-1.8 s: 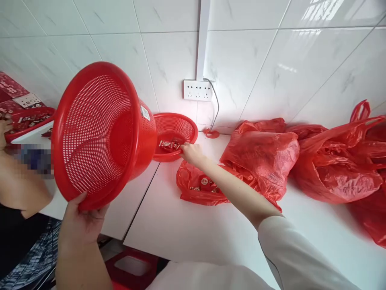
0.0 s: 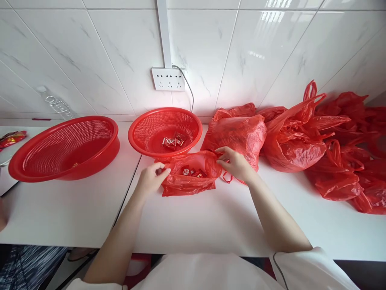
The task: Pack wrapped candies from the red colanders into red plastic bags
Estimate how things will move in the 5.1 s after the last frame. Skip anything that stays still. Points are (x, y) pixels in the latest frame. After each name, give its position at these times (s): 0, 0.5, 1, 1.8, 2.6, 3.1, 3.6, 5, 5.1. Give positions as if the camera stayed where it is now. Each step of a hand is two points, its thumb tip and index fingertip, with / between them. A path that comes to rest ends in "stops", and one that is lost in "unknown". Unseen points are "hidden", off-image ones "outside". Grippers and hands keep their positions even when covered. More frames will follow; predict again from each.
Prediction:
small red plastic bag: (189, 174) (187, 167) (196, 188) (196, 178) (202, 183) (225, 190) hidden hidden hidden
left hand: (169, 169)/(167, 172) (174, 143)/(170, 114) (196, 134)/(197, 151) (188, 151)/(196, 153) (172, 172)/(164, 183) (176, 164)/(175, 172) (181, 167)/(179, 174) (180, 171)/(177, 179) (179, 171)/(177, 180)
right hand: (219, 161)/(216, 153) (232, 129)/(228, 118) (204, 142)/(201, 138) (201, 149)/(194, 146) (240, 164)/(234, 158) (241, 183)/(224, 176) unknown

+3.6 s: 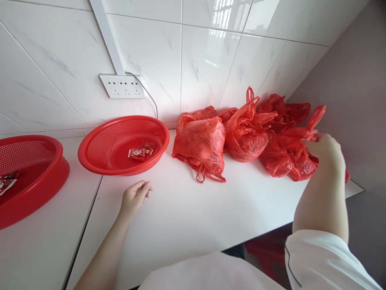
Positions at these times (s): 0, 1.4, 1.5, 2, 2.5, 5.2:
small red plastic bag: hidden (207, 112) (202, 112) (201, 116) (180, 181) (161, 200)
left hand: (151, 183)/(151, 191) (151, 187)/(150, 197) (150, 187)/(149, 197) (145, 184)/(146, 186) (176, 188)/(178, 179) (146, 207)/(143, 206)

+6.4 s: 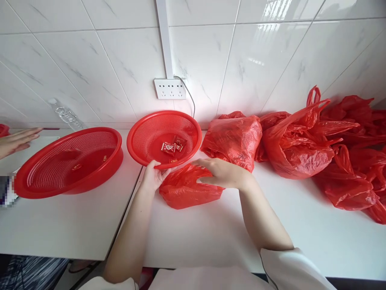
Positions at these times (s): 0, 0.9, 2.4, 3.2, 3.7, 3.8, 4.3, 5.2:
red plastic colander: (165, 139) (183, 126) (167, 123) (156, 119) (167, 119) (179, 120) (168, 118) (184, 122)
bunch of red wrapped candies: (172, 147) (190, 155) (186, 152) (197, 173) (193, 187) stops
left hand: (162, 163)/(167, 160) (176, 174)/(179, 169) (173, 171)/(176, 164) (168, 168)/(167, 156) (175, 172)/(176, 160) (179, 174)/(182, 163) (173, 171)/(176, 162) (177, 174)/(181, 163)
right hand: (201, 181)/(189, 165) (203, 155)/(202, 143) (194, 165)/(189, 165) (198, 168)/(191, 165) (190, 160)/(187, 156) (190, 162)/(188, 155) (191, 155)/(189, 155) (191, 164)/(190, 162)

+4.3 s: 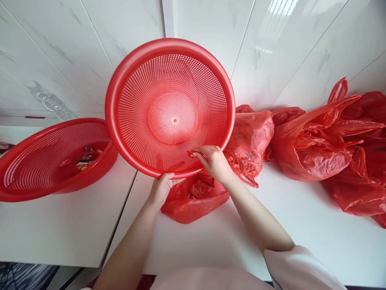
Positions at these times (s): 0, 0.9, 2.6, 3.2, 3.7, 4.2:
red plastic colander: (57, 160) (57, 160) hidden hidden hidden (168, 137)
red plastic colander: (171, 110) (190, 115) (179, 96) outside (51, 192) (53, 175)
right hand: (195, 153)/(192, 153) (194, 163)/(192, 161) (224, 148)/(233, 136) (126, 239)/(125, 208) (102, 203)/(107, 180) (180, 177)/(172, 170)

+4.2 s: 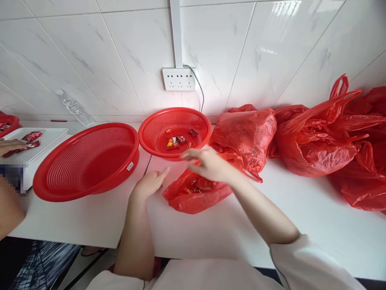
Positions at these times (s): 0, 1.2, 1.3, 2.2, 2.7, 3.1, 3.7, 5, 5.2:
small red plastic bag: (198, 191) (206, 181) (200, 176) (218, 171) (217, 172) (212, 178) (210, 171) (222, 162) (219, 166)
right hand: (188, 167)/(180, 160) (251, 153)/(248, 157) (257, 132)/(251, 137) (242, 131)/(233, 115) (227, 143)/(219, 124) (213, 157)/(200, 151) (216, 167)/(217, 167) (224, 141)/(225, 143) (234, 142)/(232, 141)

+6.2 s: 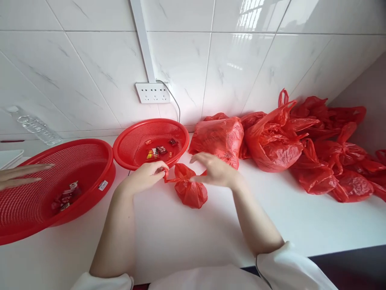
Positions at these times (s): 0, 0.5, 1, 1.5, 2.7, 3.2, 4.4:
small red plastic bag: (191, 188) (263, 188) outside (385, 156) hidden hidden hidden
small red plastic bag: (216, 118) (216, 118) (216, 118) (216, 118) (220, 106) (179, 153) (181, 180)
left hand: (166, 172)/(169, 176) (170, 169)/(170, 171) (169, 170)/(169, 171) (168, 170)/(168, 172) (165, 173)/(165, 176) (179, 156)/(166, 137) (166, 168)/(162, 174)
right hand: (192, 181)/(190, 164) (268, 177)/(259, 172) (344, 135)/(351, 136) (235, 137)/(232, 134) (226, 105)/(231, 96) (192, 157)/(190, 137) (196, 176)/(193, 172)

